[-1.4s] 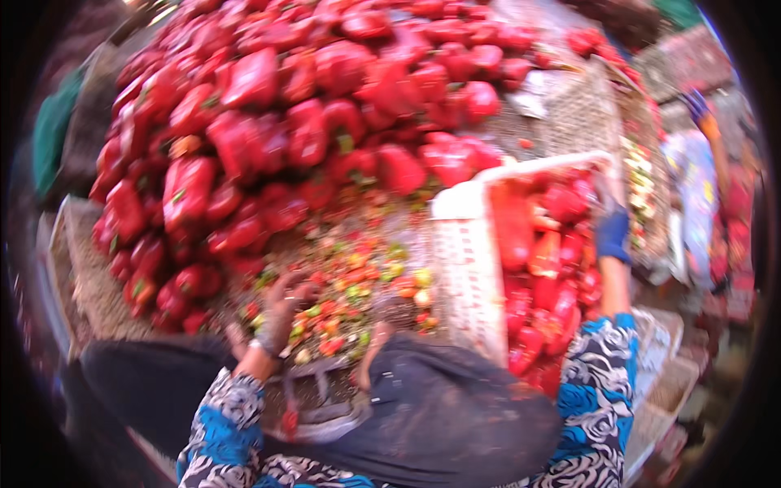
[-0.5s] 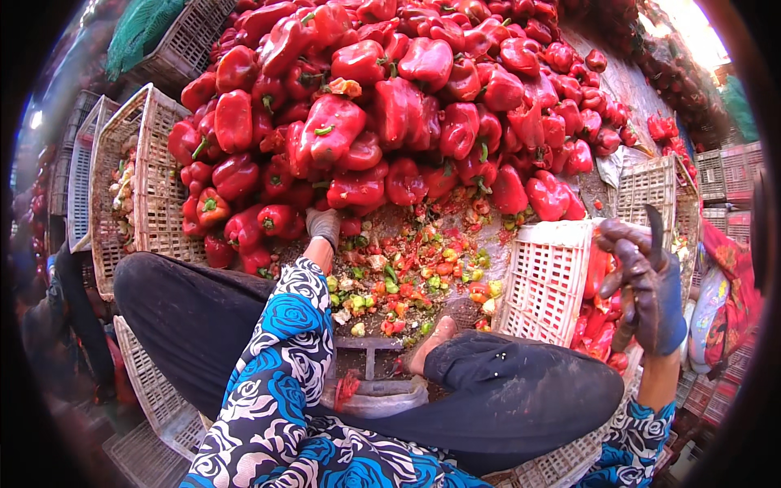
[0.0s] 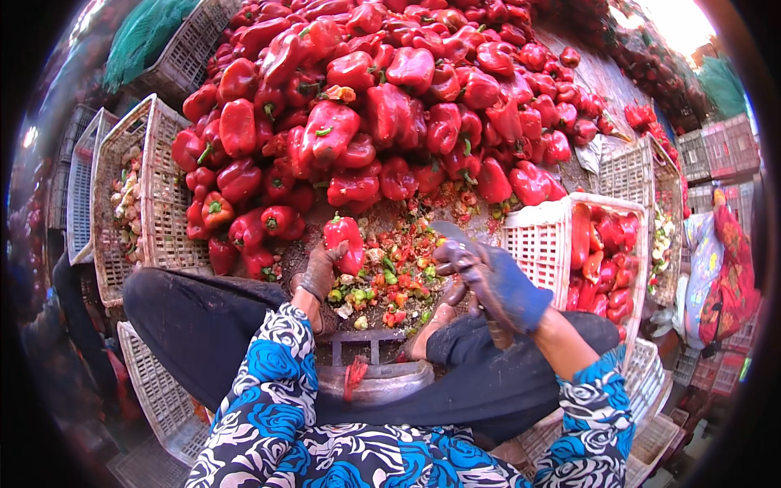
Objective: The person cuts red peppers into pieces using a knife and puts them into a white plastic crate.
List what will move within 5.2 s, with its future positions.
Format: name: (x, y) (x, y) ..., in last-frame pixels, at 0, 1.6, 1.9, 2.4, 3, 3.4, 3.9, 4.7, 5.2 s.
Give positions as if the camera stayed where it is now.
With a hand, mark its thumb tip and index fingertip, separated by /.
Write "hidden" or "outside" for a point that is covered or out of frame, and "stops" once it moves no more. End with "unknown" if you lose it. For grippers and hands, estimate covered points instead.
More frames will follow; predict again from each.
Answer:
curved knife: (470, 254) (482, 230) (491, 234) (462, 233) (499, 234) (650, 276) (587, 283) (536, 202) (482, 223)
red bell pepper with green stem: (343, 243) (437, 238) (435, 246) (415, 253) (461, 246) (618, 264) (567, 278) hidden hidden
left hand: (345, 243)/(344, 232) (464, 239)/(442, 200) (435, 234)/(427, 190) (404, 234)/(421, 197) (376, 176)/(377, 166) (410, 216)/(409, 184) (424, 217)/(426, 203) (447, 243)/(452, 214) (437, 246)/(441, 214)
right hand: (452, 257)/(441, 256) (451, 251)/(451, 197) (459, 260)/(458, 196) (433, 256)/(433, 209) (475, 250)/(494, 216) (629, 271)/(632, 255) (575, 277)/(577, 284) (535, 236)/(526, 183) (464, 232)/(462, 199)

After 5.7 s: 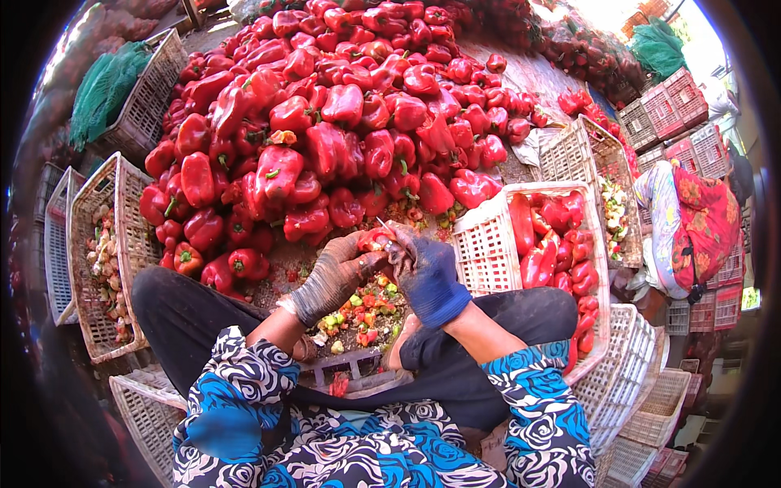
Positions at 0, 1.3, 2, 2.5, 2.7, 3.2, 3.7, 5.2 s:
curved knife: (395, 239) (424, 230) (391, 239) (354, 251) (350, 253) (337, 300) (361, 238) (368, 256)
large red bell pepper: (248, 264) (251, 262) (259, 254) (319, 252) (321, 253) (267, 221) (328, 248) (328, 237)
left hand: (386, 253)/(392, 244) (232, 274)/(233, 253) (268, 271)/(258, 250) (324, 270)/(316, 238) (330, 273)/(316, 239) (249, 225)/(264, 209) (321, 251)/(318, 231) (317, 269)/(331, 262)
right hand: (394, 247)/(390, 225) (411, 212)/(381, 220) (361, 240)/(353, 245) (335, 265)/(336, 239) (336, 268)/(342, 245) (329, 325)/(321, 278) (327, 279)/(340, 243) (330, 281)/(343, 240)

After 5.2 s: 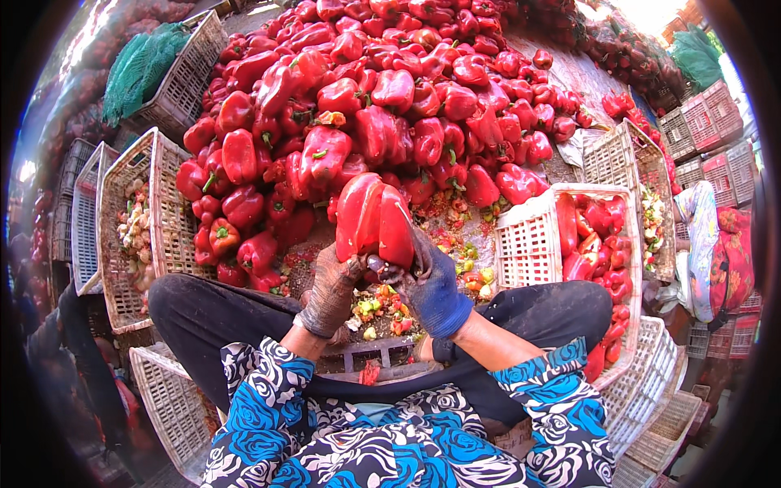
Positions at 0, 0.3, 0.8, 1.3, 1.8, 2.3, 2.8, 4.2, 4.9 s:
curved knife: (417, 244) (426, 235) (438, 228) (454, 219) (425, 222) (412, 219) (410, 221) (574, 193) (582, 221)
large red bell pepper: (373, 222) (380, 224) (394, 224) (378, 220) (320, 259) (316, 240) (307, 249) (569, 173) (575, 218)
left hand: (364, 254)/(377, 248) (378, 260)/(382, 251) (389, 260)/(391, 255) (374, 241)/(381, 213) (137, 225)/(106, 209) (360, 229)/(340, 192) (347, 239)/(346, 209) (366, 262)/(354, 204) (370, 277)/(370, 253)
right hand: (376, 267)/(392, 226) (383, 260)/(396, 222) (397, 251)/(410, 213) (424, 229)/(415, 231) (399, 245)/(390, 226) (376, 254)/(376, 232) (385, 257)/(389, 249) (539, 180)/(525, 199) (567, 229)/(577, 225)

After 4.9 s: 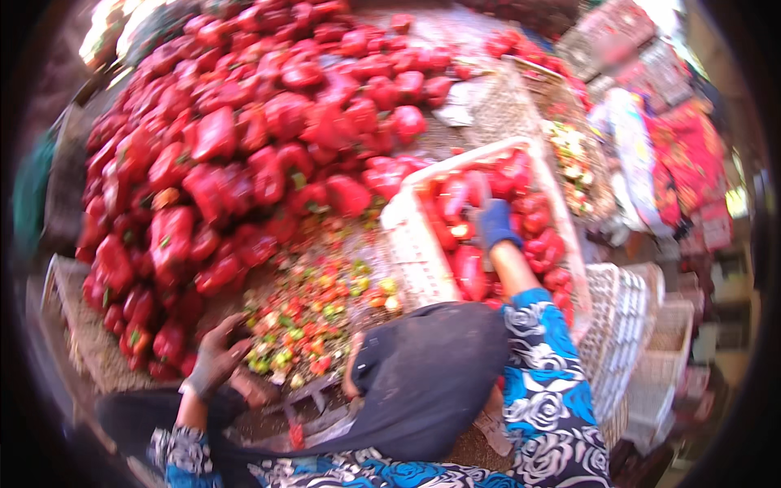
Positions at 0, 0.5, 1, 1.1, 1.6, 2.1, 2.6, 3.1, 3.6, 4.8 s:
curved knife: (482, 193) (512, 165) (481, 173) (484, 168) (428, 100) (217, 328) (241, 318) (246, 305) (257, 296) (264, 312)
large red bell pepper: (461, 201) (478, 232) stops
long red bell pepper: (166, 348) (166, 348) (172, 337) (176, 329) (154, 330) (165, 386) (186, 367) (169, 355) (192, 341) (184, 334)
left hand: (252, 344)/(247, 317) (209, 361)/(202, 351) (190, 330)/(177, 314) (191, 322)/(182, 307) (177, 328)/(155, 300) (203, 386)/(175, 305) (208, 358)/(180, 296) (177, 346)/(177, 302) (228, 323)/(218, 301) (187, 315)/(183, 294)
right hand: (465, 208)/(479, 198) (495, 183)/(501, 185) (485, 195)/(488, 174) (488, 190)/(491, 173) (411, 128)/(398, 112) (217, 357)/(218, 354) (230, 346)/(245, 341) (243, 346)/(234, 304) (244, 337)/(241, 270) (248, 345)/(238, 314)

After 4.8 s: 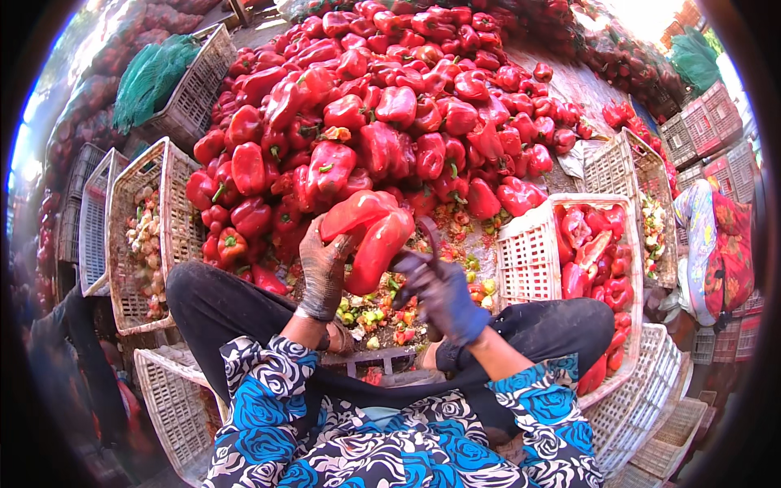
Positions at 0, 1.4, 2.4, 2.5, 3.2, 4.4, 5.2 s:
curved knife: (432, 248) (448, 221) (435, 242) (429, 247) (540, 222) (603, 271) (576, 253)
long red bell pepper: (369, 234) (385, 224) (366, 224) (367, 230) (470, 201) (535, 223) (566, 229)
left hand: (352, 229)/(343, 214) (280, 235)/(280, 221) (343, 247)/(345, 225) (350, 247)/(356, 224) (384, 212)/(403, 196) (518, 250)/(520, 229) (471, 259)/(470, 254)
right hand: (405, 271)/(402, 245) (399, 236)/(419, 206) (416, 239)/(403, 246) (404, 243)/(394, 251) (511, 220)/(514, 198) (585, 275)/(597, 249) (563, 269)/(563, 248)

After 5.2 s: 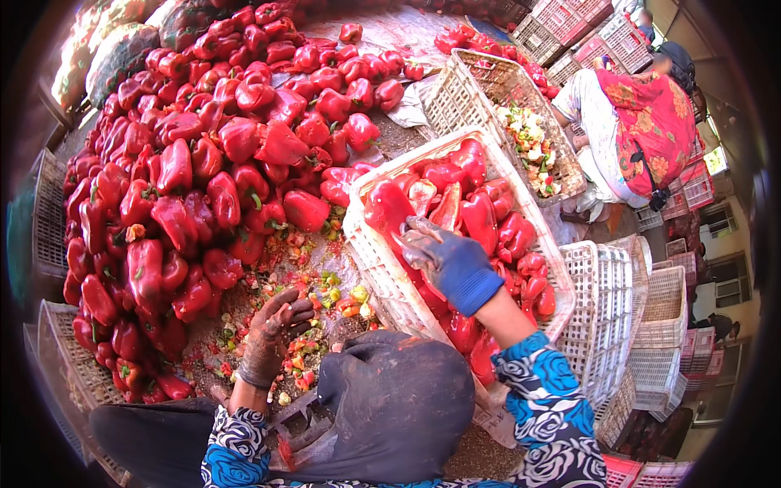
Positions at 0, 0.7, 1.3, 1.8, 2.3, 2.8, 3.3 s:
curved knife: (421, 232) (401, 199) (428, 169) (275, 255) (231, 278) (238, 289) (230, 286)
long red bell pepper: (390, 213) (406, 217) (421, 221) stops
left hand: (284, 311)/(297, 292) (240, 323)/(254, 310) (179, 341)/(170, 339) (210, 309)/(186, 288) (223, 306)/(190, 282) (221, 309)/(206, 292) (216, 323)/(191, 265)
right hand: (414, 258)/(401, 235) (393, 218)/(379, 203) (414, 177)/(404, 153) (250, 263)/(246, 271) (206, 300)/(214, 298) (225, 319)/(227, 305) (225, 318)/(231, 313)

